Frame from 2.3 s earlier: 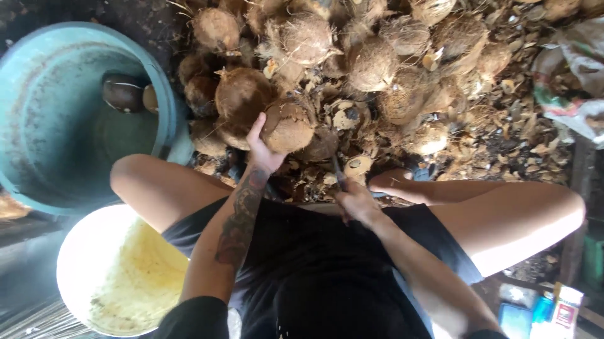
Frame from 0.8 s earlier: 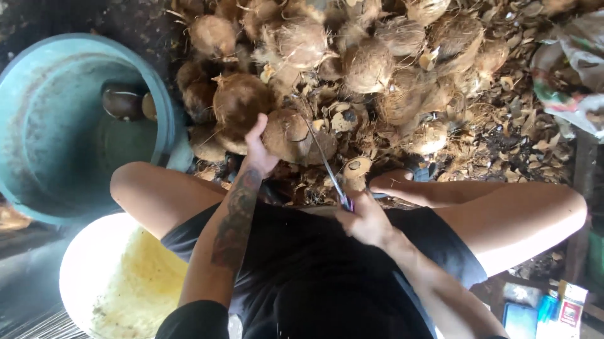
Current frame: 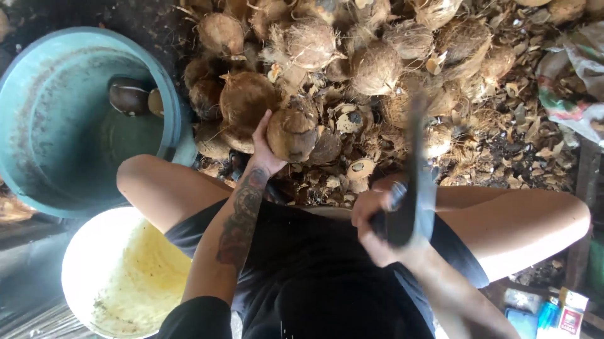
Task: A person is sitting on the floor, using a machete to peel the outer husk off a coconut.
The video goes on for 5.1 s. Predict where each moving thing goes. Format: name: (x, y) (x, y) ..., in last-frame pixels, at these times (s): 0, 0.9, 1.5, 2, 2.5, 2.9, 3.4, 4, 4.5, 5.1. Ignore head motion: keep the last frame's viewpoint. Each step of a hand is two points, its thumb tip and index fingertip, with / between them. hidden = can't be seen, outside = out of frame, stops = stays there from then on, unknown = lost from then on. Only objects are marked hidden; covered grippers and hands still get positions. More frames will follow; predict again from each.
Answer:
curved machete with black and pink handle: (415, 179) (329, 187) (354, 156) (344, 175) (404, 207) (372, 157) (355, 183) (353, 182) (335, 169) (393, 133)
left hand: (270, 109)/(295, 114) (268, 106)/(292, 110) (257, 116)/(297, 105) (276, 114)/(293, 112) (270, 115)/(288, 113) (266, 109)/(292, 108) (259, 106)/(285, 103) (262, 107)/(288, 105) (269, 114)/(288, 116) (255, 107)/(277, 102)
right hand: (344, 200)/(346, 201) (335, 240)/(335, 230) (349, 201)/(350, 200) (341, 198)/(339, 201) (335, 209)/(340, 210) (352, 201)/(351, 207) (345, 196)/(347, 203) (346, 201)/(345, 208) (331, 203)/(335, 214) (345, 200)/(355, 197)

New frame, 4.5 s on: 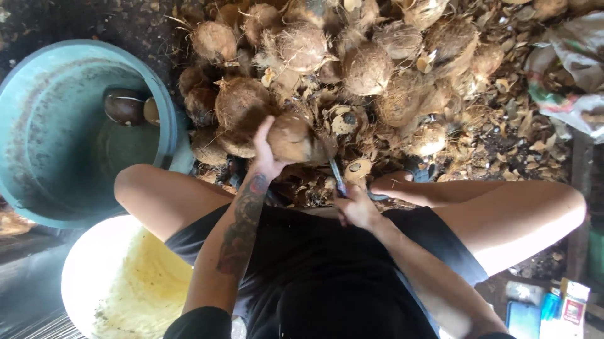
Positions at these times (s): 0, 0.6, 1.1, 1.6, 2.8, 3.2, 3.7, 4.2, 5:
round brown coconut: (291, 138) (285, 127) (284, 137) (291, 136) (295, 140) (293, 133) (293, 132) (292, 142) (295, 138)
curved machete with black and pink handle: (335, 169) (391, 130) (346, 168) (345, 178) (340, 169) (370, 148) (343, 175) (380, 180) (337, 175)
left hand: (268, 118)/(286, 120) (254, 112)/(275, 106) (251, 114)/(280, 107) (269, 118)/(286, 118) (277, 114)/(291, 121) (260, 113)/(290, 106) (267, 112)/(289, 110) (277, 120)/(290, 124) (275, 122)/(286, 118)
right hand: (333, 204)/(337, 214) (347, 199)/(357, 195) (339, 202)/(344, 217) (334, 203)/(337, 211) (341, 202)/(344, 212) (348, 190)/(351, 184) (339, 197)/(338, 199) (339, 203)/(342, 202) (329, 200)/(335, 209)

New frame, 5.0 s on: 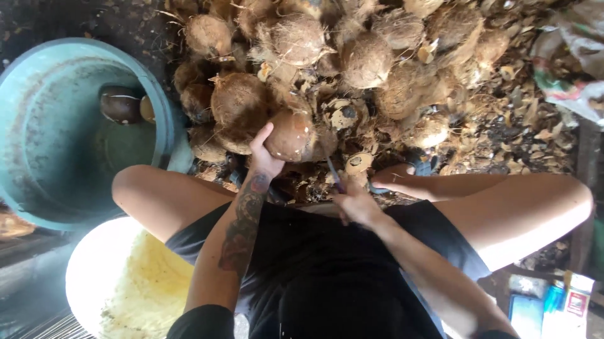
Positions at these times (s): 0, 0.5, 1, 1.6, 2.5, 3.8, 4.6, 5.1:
curved machete with black and pink handle: (334, 173) (383, 183) (321, 161) (399, 196) (356, 176) (343, 176) (363, 163) (340, 169)
left hand: (270, 121)/(281, 115) (268, 119)/(284, 120) (272, 114)/(286, 111) (270, 115)/(282, 118) (268, 116)/(285, 119) (262, 116)/(285, 112) (268, 112)/(284, 116) (254, 110)/(274, 105)
right hand: (326, 199)/(333, 208) (336, 204)/(338, 204) (329, 212)/(334, 217) (341, 198)/(347, 198) (354, 200)/(355, 206) (340, 203)/(341, 215) (345, 201)/(344, 204) (339, 203)/(340, 215)

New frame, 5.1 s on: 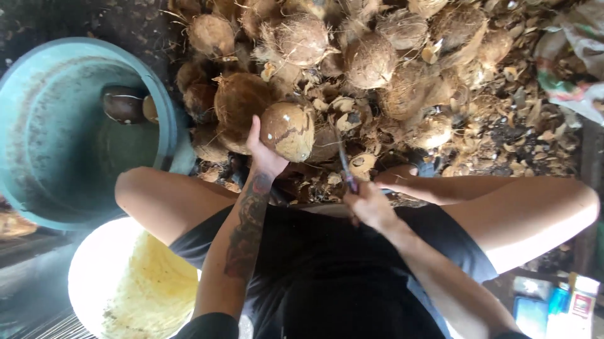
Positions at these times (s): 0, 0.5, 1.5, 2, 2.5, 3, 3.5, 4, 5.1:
curved machete with black and pink handle: (345, 167) (340, 175) (419, 187) (347, 164) (490, 234) (400, 166) (375, 142) (324, 163) (337, 159)
left hand: (260, 107)/(279, 102) (271, 110)/(287, 107) (278, 118)/(292, 122) (266, 112)/(286, 108) (280, 114)/(284, 114) (280, 115)/(288, 116) (252, 107)/(282, 104) (268, 114)/(285, 109) (284, 112)/(285, 105)
right hand: (344, 201)/(345, 213) (337, 199)/(340, 205) (350, 208)/(354, 204) (334, 206)/(341, 212) (350, 202)/(359, 204) (345, 210)/(351, 219) (359, 187)/(361, 199) (337, 205)/(341, 203) (339, 198)/(341, 210)

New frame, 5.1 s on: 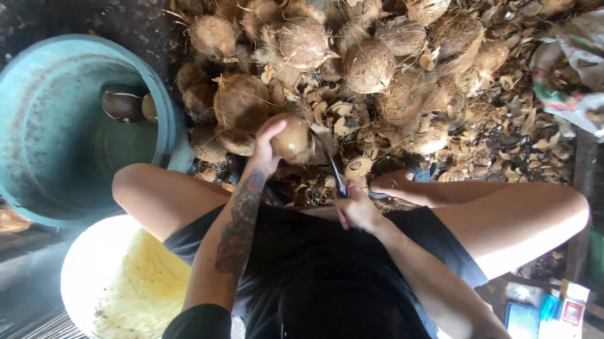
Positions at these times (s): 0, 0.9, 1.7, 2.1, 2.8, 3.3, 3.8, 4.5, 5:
curved machete with black and pink handle: (332, 165) (329, 173) (328, 168) (458, 224) (428, 210) (394, 164) (329, 171) (380, 193) (399, 184)
left hand: (281, 118)/(283, 110) (268, 117)/(282, 112) (256, 118)/(276, 113) (260, 113)/(277, 108) (260, 115)/(277, 116) (256, 113)/(276, 113) (252, 111)/(275, 109) (263, 118)/(280, 119) (274, 123)/(286, 126)
right hand: (333, 204)/(335, 215) (335, 204)/(336, 205) (335, 215)/(338, 220) (335, 213)/(338, 203) (345, 212)/(352, 214) (352, 213)/(354, 222) (336, 220)/(340, 227) (337, 210)/(337, 209) (346, 206)/(344, 207)

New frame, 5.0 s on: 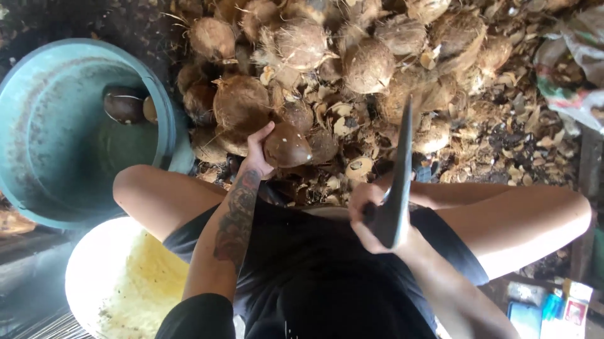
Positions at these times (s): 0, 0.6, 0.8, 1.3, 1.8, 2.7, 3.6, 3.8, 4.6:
round brown coconut: (287, 146) (287, 143) (284, 137) (280, 129) (291, 143) (287, 128) (290, 129) (288, 130) (273, 128)
curved machete with black and pink handle: (398, 184) (433, 147) (332, 172) (350, 175) (350, 161) (316, 163) (342, 122) (337, 122) (370, 126)
left hand: (273, 124)/(285, 127) (267, 123)/(283, 122) (262, 121)/(278, 118) (254, 111)/(274, 110) (257, 116)/(286, 111) (276, 115)/(269, 123) (272, 111)/(284, 109) (261, 112)/(284, 115) (252, 113)/(268, 115)
right hand: (345, 206)/(344, 207) (351, 197)/(359, 196) (339, 205)/(340, 209) (334, 209)/(333, 204) (339, 192)/(343, 190) (327, 202)/(327, 190) (340, 164)/(345, 150) (357, 152)/(359, 140) (365, 146)/(378, 136)

